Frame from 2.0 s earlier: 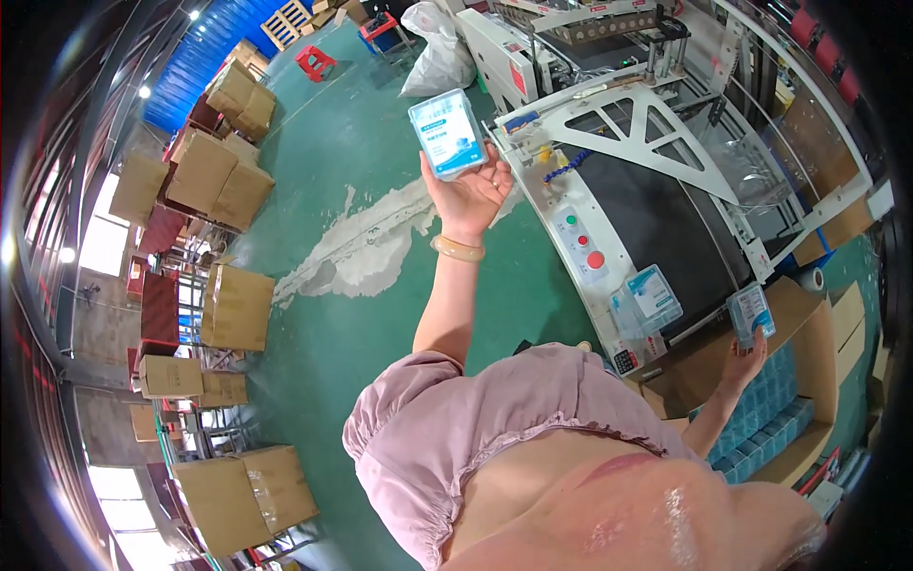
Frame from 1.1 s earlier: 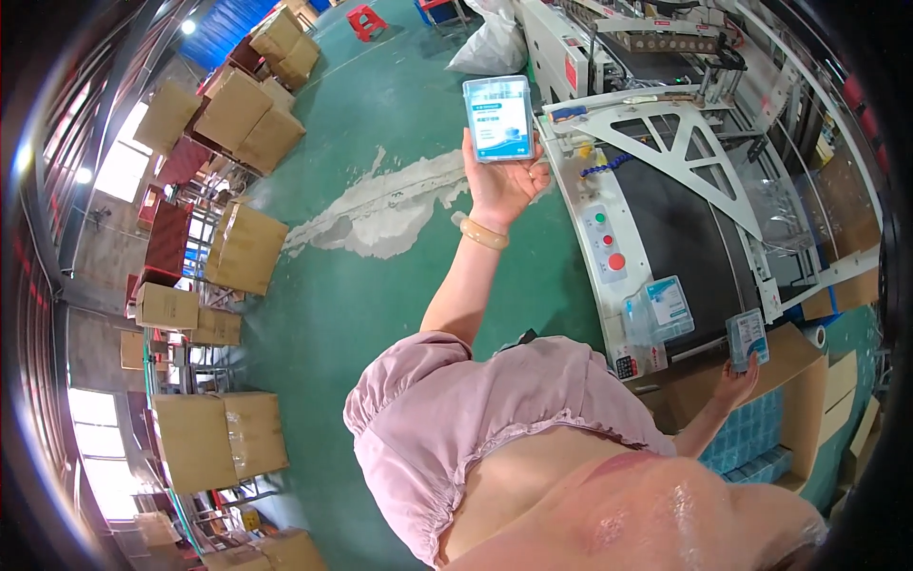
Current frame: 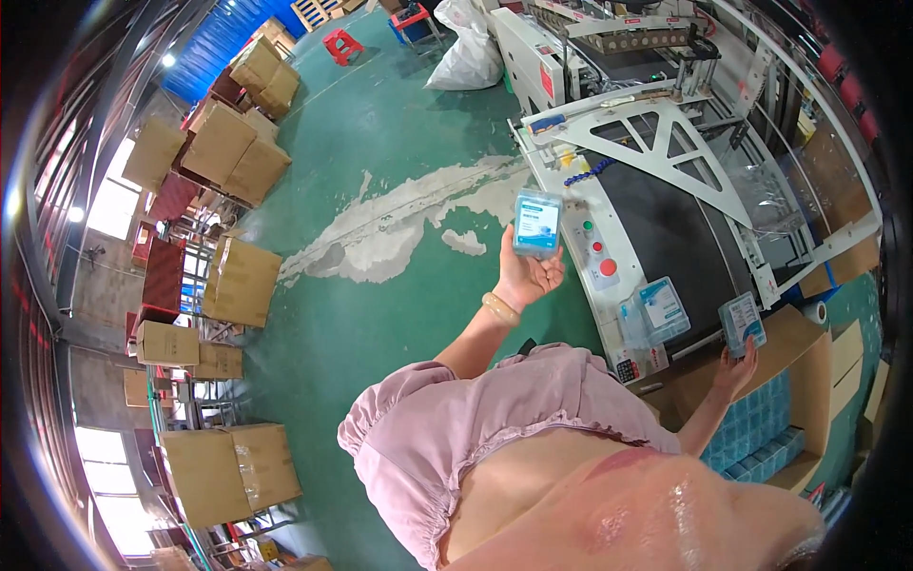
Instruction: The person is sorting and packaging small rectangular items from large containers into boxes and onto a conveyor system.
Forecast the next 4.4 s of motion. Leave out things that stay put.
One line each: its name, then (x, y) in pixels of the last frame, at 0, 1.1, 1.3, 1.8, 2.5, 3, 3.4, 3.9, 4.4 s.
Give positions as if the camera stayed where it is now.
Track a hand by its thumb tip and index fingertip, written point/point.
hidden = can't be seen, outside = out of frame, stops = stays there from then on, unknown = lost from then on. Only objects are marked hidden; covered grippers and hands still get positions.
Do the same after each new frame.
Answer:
clear plastic case with blue label: (536, 224) (557, 237) (545, 236) (529, 243) (558, 248) (556, 248) (558, 249) (561, 250) (572, 213)
clear plastic case with blue label: (742, 324) (738, 327) (753, 299) (757, 285) (752, 293) (748, 291) (747, 287) (739, 269) (724, 226)
left hand: (510, 227)/(555, 238) (530, 234)/(572, 253) (520, 234)/(562, 252) (500, 244)/(544, 259) (530, 246)/(573, 265) (532, 246)/(575, 266) unknown
right hand: (753, 340)/(753, 334) (748, 345)/(749, 340) (762, 315)/(759, 315) (761, 286)/(756, 300) (759, 293)/(761, 308) (755, 294)/(760, 315) (752, 288)/(758, 307) (748, 278)/(752, 288) (749, 249)/(747, 247)

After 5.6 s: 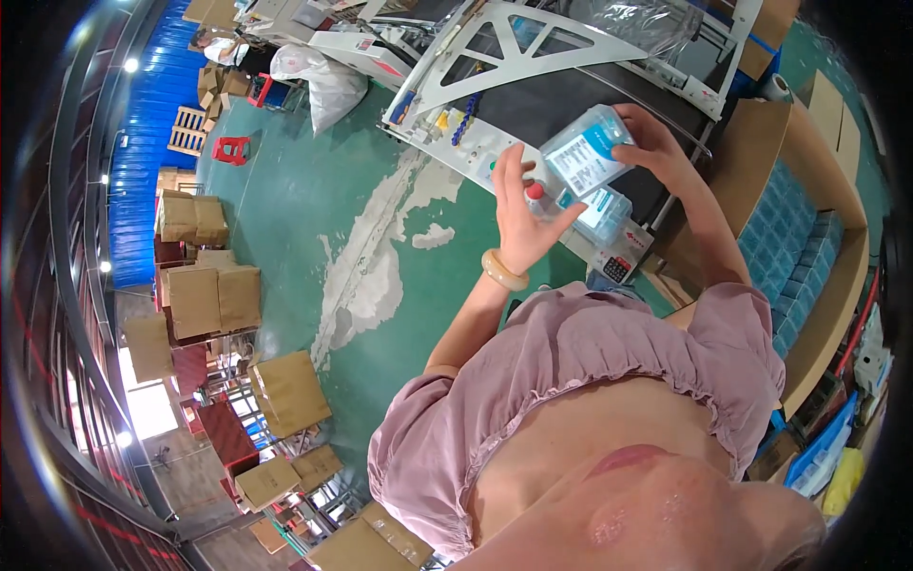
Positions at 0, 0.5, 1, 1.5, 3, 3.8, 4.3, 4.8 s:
clear plastic case with blue label: (588, 151) (700, 110) (704, 123) (677, 101) hidden hidden hidden hidden
clear plastic case with blue label: (599, 210) (599, 210) (599, 210) (599, 210) (687, 173) (696, 178) (655, 162) (672, 151)
clear plastic case with blue label: hidden hidden hidden hidden (605, 222) (545, 110) (553, 114) (534, 131)
left hand: (576, 205)/(522, 148) (521, 231)/(496, 209) (528, 232)/(512, 213) (542, 231)/(527, 204) (581, 234)/(610, 186) (513, 120)/(568, 108) (505, 118)/(578, 114) (496, 134)/(564, 132)
right hand: (618, 152)/(606, 116) (715, 116)/(719, 119) (710, 123)/(727, 142) (675, 118)/(691, 115) (705, 189)/(709, 175) (721, 196)/(716, 188) (690, 177)/(688, 161) (695, 147)/(682, 130)

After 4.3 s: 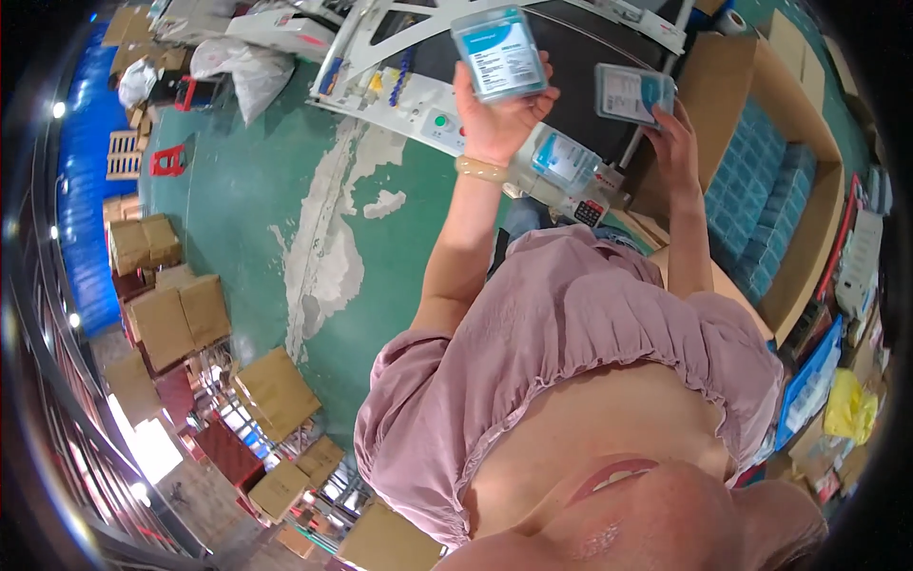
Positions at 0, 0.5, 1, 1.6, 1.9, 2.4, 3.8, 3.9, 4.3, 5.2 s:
clear plastic case with blue label: (633, 96) (666, 82) (676, 45) outside outside hidden hidden hidden hidden hidden
clear plastic case with blue label: (499, 54) (476, 76) (443, 146) (483, 147) (563, 146) (632, 164) (767, 281) (770, 283) (766, 293) (755, 265)
large open cardboard box: (756, 186) (756, 186) (756, 186) (756, 186) (756, 186) (756, 186) (738, 187) (739, 193) (730, 201) (734, 184)
left hand: (443, 66)/(528, 51) (434, 85)/(513, 73) (413, 156)/(459, 132) (458, 147)/(501, 137) (531, 141)/(560, 147) (548, 185)/(572, 130) (753, 249)/(755, 240) (752, 253)/(753, 247) (745, 265)/(744, 254) (603, 270)/(601, 260)
right hand: (657, 108)/(652, 92) (661, 77)/(644, 60) (674, 49)/(689, 63) (591, 72)/(588, 61) (580, 137)/(568, 113) (640, 162)/(646, 152) (773, 282)/(782, 292) (774, 282)/(784, 294) (771, 284)/(781, 298) (765, 266)/(769, 270)

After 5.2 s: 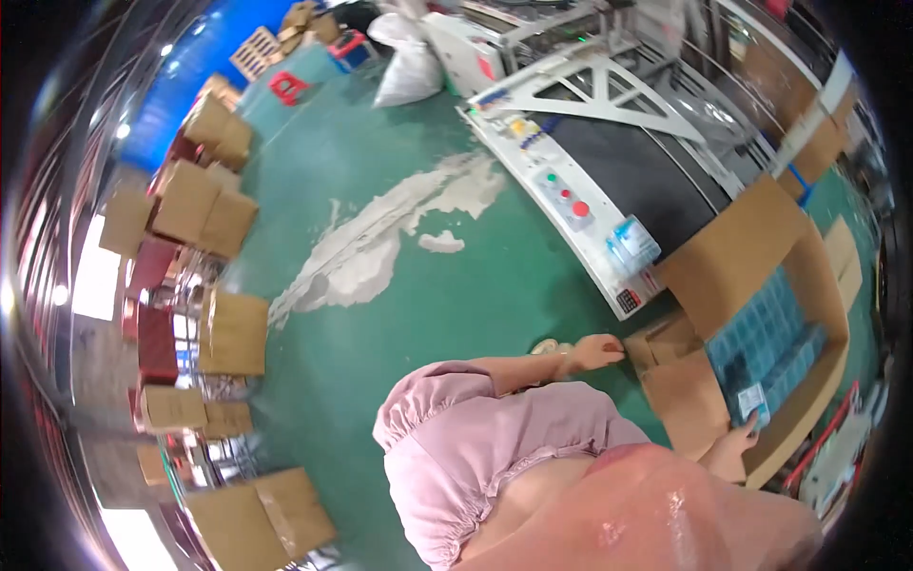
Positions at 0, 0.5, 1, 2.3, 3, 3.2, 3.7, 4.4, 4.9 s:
clear plastic case with blue label: (750, 405) (656, 288) (664, 305) (696, 312) (699, 172) (672, 141) (672, 141) hidden hidden
clear plastic case with blue label: (632, 244) (632, 244) (632, 244) (632, 244) (632, 244) (632, 244) (637, 256) (646, 248) (685, 241)
large open cardboard box: (753, 328) (753, 328) (762, 310) (773, 331) stops
left hand: (622, 359)/(622, 353) (622, 313)/(621, 265) (662, 305)/(651, 289) (693, 313)/(685, 299) (565, 242)/(564, 236) (590, 239)/(590, 225) (615, 275)/(642, 230) (621, 275)/(640, 232) (609, 274)/(634, 239)
right hand: (758, 412)/(758, 423) (679, 308)/(694, 285) (731, 270)/(747, 246) (712, 315)/(712, 292) (696, 174)/(710, 191) (680, 185)/(687, 179) (634, 290)/(653, 249) (652, 271)/(671, 239) (696, 252)/(696, 254)

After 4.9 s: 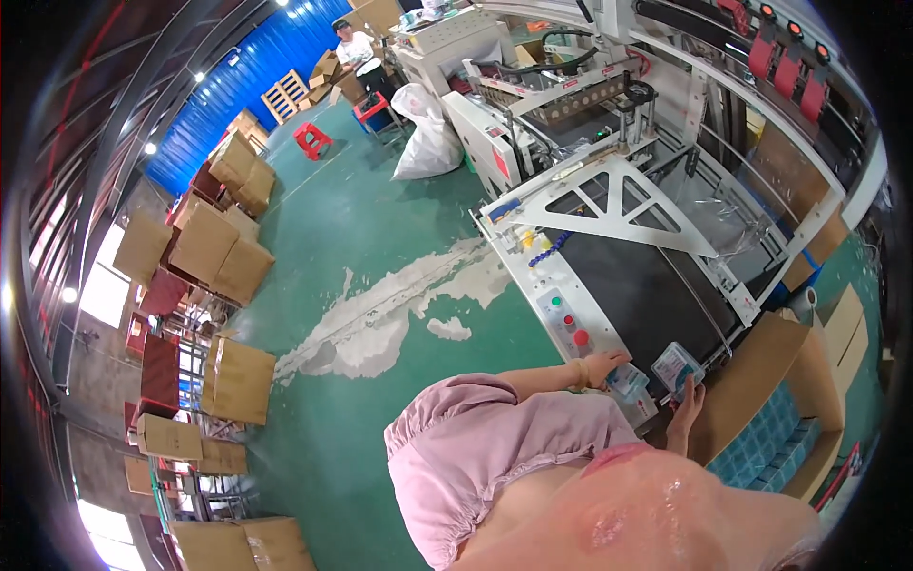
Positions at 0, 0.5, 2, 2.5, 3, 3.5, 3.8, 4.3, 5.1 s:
clear plastic case with blue label: (678, 370) (700, 351) (724, 315) (721, 295) (721, 295) (721, 295) hidden hidden hidden
clear plastic case with blue label: (626, 381) (627, 380) (636, 368) (645, 311) (599, 355) (610, 354) (696, 338) (744, 331) (786, 350)
left hand: (602, 390)/(631, 358) (603, 390)/(628, 359) (606, 381)/(608, 355) (595, 307)/(619, 324) (585, 335)/(611, 352) (591, 335)/(613, 350) (596, 343)/(607, 357) (577, 364)/(585, 375) (723, 512)/(713, 518)
right hand: (688, 378)/(690, 377) (706, 363)/(719, 357) (730, 321)/(732, 335) (688, 309)/(682, 308) (623, 352)/(625, 340) (621, 371)/(628, 351) (696, 351)/(704, 350) (744, 337)/(755, 359) (754, 491)/(775, 493)

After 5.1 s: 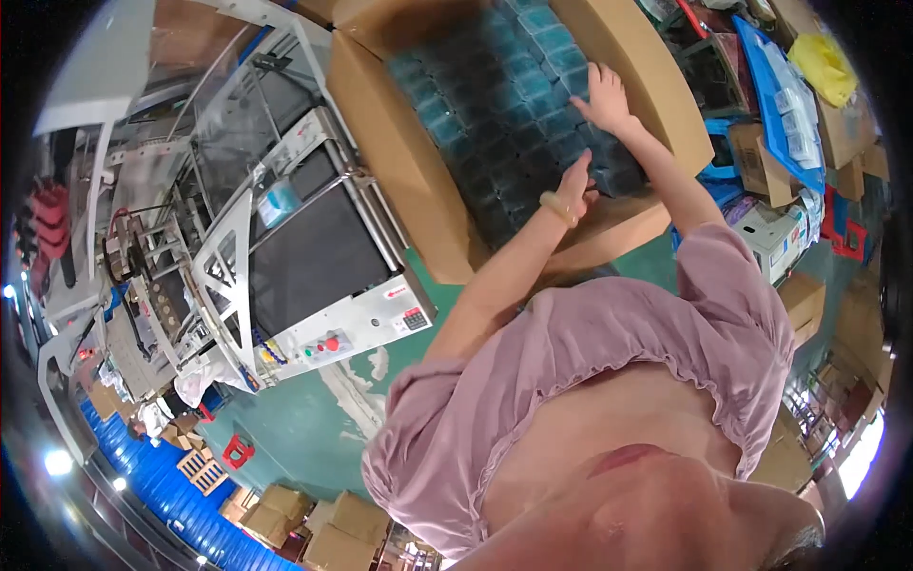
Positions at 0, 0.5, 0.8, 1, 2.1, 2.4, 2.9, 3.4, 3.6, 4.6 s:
stack of clear plastic cases: (611, 143) (608, 144) (592, 126) (605, 135) (358, 433) (345, 443) (359, 382) (349, 353) (334, 358) (328, 384)
left hand: (584, 154)/(591, 163) (588, 149)/(606, 159) (572, 150)/(591, 146) (581, 145)/(613, 151) (414, 401)/(363, 384) (402, 415)/(354, 399) (404, 359)/(359, 345) (371, 326)/(355, 309) (379, 343)/(325, 338) (371, 370)/(318, 379)
right hand: (573, 96)/(588, 63) (572, 99)/(594, 64) (555, 99)/(574, 62) (580, 91)/(595, 55) (382, 445)/(331, 456) (369, 452)/(318, 466) (381, 410)/(341, 416) (368, 370)/(337, 380) (358, 363)/(322, 369) (336, 383)/(291, 374)

